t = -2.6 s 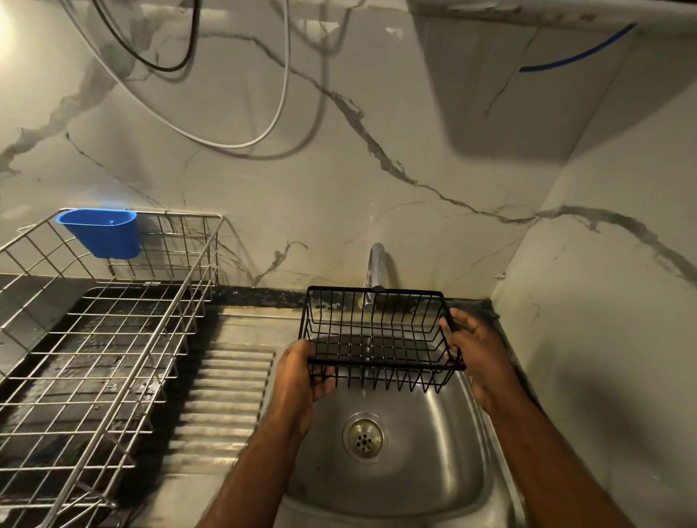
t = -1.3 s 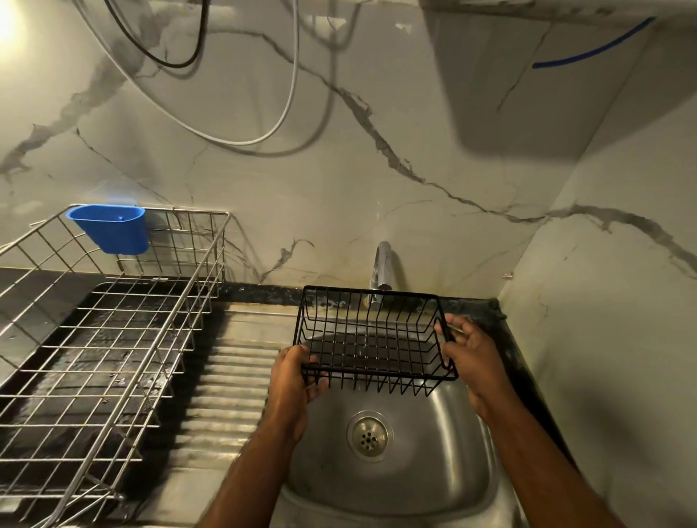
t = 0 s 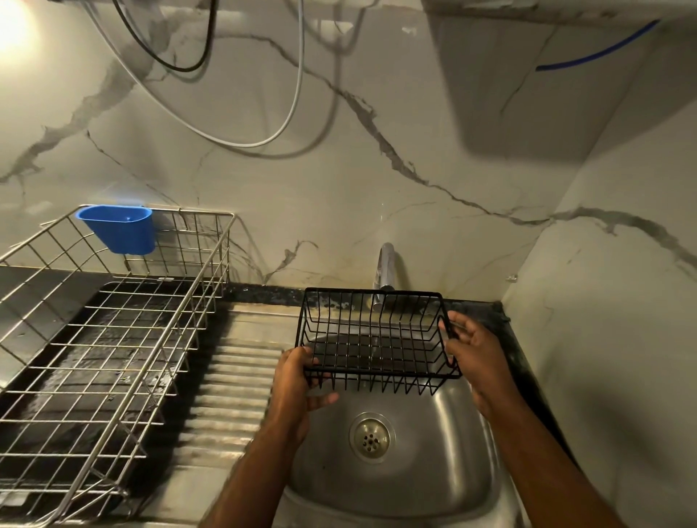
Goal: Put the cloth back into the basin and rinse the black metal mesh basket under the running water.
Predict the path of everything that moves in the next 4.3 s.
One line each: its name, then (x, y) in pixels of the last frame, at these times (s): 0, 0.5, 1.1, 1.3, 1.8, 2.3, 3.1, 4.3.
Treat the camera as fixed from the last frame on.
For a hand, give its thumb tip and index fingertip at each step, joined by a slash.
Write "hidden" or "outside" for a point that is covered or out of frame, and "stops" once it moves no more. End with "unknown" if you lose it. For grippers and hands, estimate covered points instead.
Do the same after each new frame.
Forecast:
black metal wire basket: (377, 341) (374, 341) (365, 343) (363, 342) (366, 341) (365, 340) (356, 341) (355, 340)
left hand: (305, 355)/(314, 350) (302, 358)/(312, 353) (292, 355)/(303, 352) (290, 356)/(302, 353) (294, 354)/(305, 351) (292, 354)/(303, 351) (283, 358)/(293, 352) (283, 358)/(292, 353)
right hand: (445, 342)/(449, 313) (442, 342)/(445, 312) (435, 346)/(435, 313) (432, 346)/(432, 314) (435, 344)/(435, 313) (434, 345)/(437, 312) (426, 344)/(427, 310) (425, 341)/(426, 309)

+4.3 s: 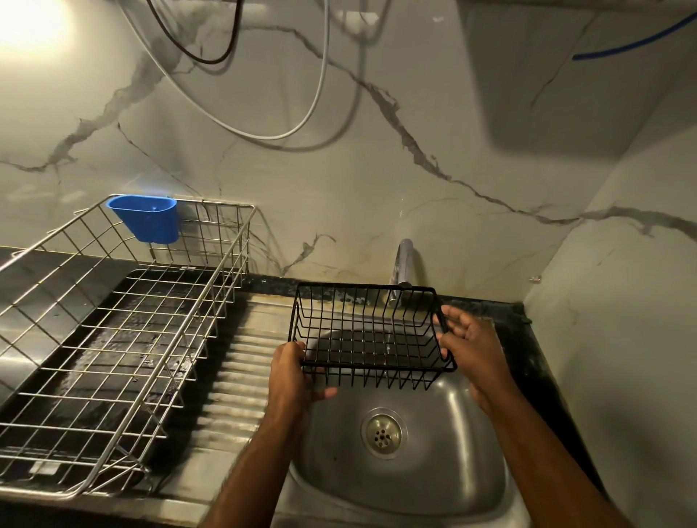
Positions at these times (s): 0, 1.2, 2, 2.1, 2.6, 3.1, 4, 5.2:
black metal wire basket: (370, 335) (362, 337) (359, 340) (358, 340) (355, 339) (349, 339) (346, 338) (340, 333)
left hand: (298, 349)/(308, 345) (289, 351)/(302, 350) (283, 353)/(297, 350) (281, 353)/(294, 350) (277, 355)/(290, 350) (271, 357)/(283, 353) stops
right hand: (442, 340)/(444, 307) (435, 336)/(435, 305) (433, 341)/(434, 307) (430, 341)/(431, 306) (428, 342)/(429, 307) (420, 341)/(421, 307) (418, 340)/(421, 307) (415, 344)/(421, 309)

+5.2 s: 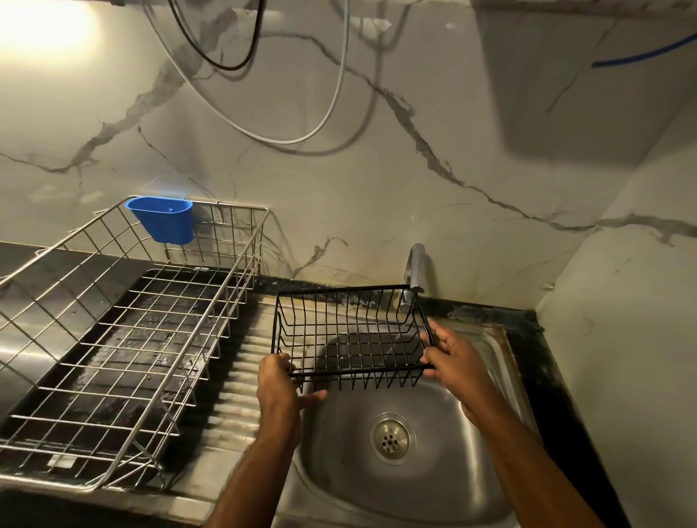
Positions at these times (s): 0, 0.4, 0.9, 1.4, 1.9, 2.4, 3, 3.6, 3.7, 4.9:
black metal wire basket: (352, 336) (358, 334) (355, 327) (356, 328) (357, 325) (356, 321) (354, 318) (360, 318) (360, 317) (353, 316)
left hand: (280, 359)/(290, 355) (285, 356)/(296, 349) (288, 353)/(293, 344) (296, 362)/(297, 349) (297, 363)/(298, 347) (297, 360)/(299, 346) (295, 358)/(296, 345) (305, 352)/(306, 347) (305, 352)/(307, 346) (295, 359)/(300, 349)
right hand: (427, 349)/(433, 314) (432, 352)/(438, 316) (427, 348)/(430, 316) (428, 343)/(428, 315) (428, 339)/(427, 311) (428, 329)/(429, 302) (427, 319)/(424, 293) (432, 317)/(430, 291) (433, 317)/(430, 291) (424, 312)/(423, 288)

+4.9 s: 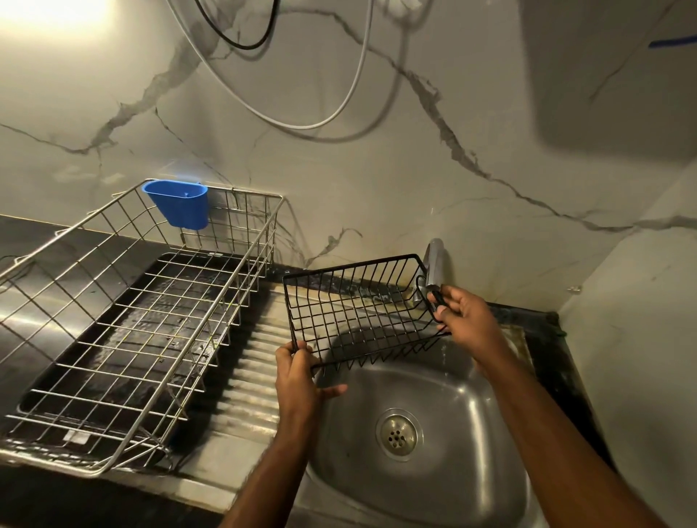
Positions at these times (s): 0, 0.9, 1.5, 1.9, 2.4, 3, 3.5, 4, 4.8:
left hand: (304, 352)/(309, 343) (306, 354)/(312, 342) (307, 352)/(311, 341) (307, 350)/(311, 342) (304, 350)/(309, 342) (316, 354)/(316, 339) (310, 353)/(308, 340) (311, 346)/(311, 336) (319, 350)/(315, 336)
right hand: (440, 311)/(440, 286) (443, 309)/(444, 281) (442, 306)/(443, 280) (439, 308)/(440, 281) (437, 307)/(434, 283) (437, 299)/(433, 282) (434, 298)/(429, 285) (436, 297)/(432, 281) (439, 295)/(432, 283)

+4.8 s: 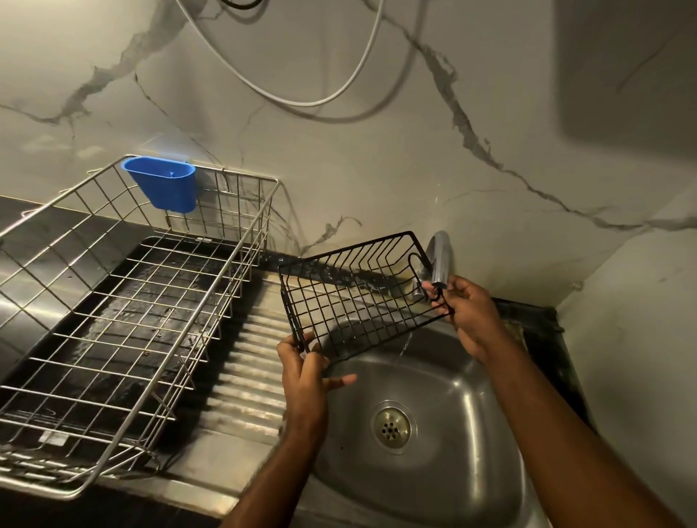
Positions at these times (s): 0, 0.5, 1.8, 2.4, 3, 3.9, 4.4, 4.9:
black metal wire basket: (363, 298) (362, 299) (354, 301) (407, 348) (431, 362) (437, 373) (446, 352) (438, 367)
left hand: (318, 350)/(313, 334) (323, 358)/(318, 336) (309, 354)/(314, 358) (336, 360)/(343, 351) (345, 328)/(370, 345) (361, 348)/(393, 364) (431, 388)/(418, 356) (403, 364)/(394, 334)
right hand: (443, 292)/(436, 279) (443, 290)/(433, 277) (433, 292)/(423, 280) (489, 341)/(475, 343) (522, 349)/(506, 345) (496, 353)/(499, 364) (434, 349)/(459, 348) (411, 359)/(431, 331)

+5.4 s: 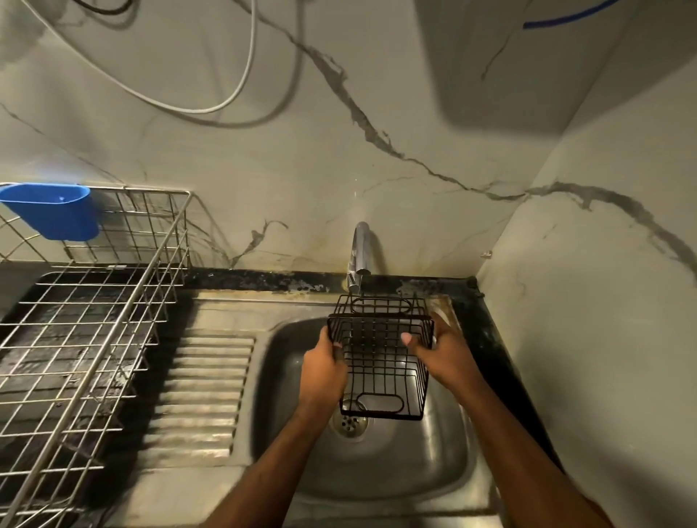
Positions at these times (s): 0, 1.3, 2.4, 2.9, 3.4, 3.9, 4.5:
black metal wire basket: (379, 355) (388, 344) (384, 337) (383, 336) stops
left hand: (337, 345)/(342, 331) (347, 335)/(350, 327) (341, 330)/(344, 323) (343, 324)/(344, 320) (340, 319)/(335, 317) (340, 329)/(340, 324) (342, 333)/(337, 324)
right hand: (402, 335)/(422, 309) (415, 338)/(433, 304) (423, 333)/(430, 300) (419, 333)/(429, 295) (411, 336)/(425, 295) (414, 329)/(424, 296) (423, 334)/(430, 299)

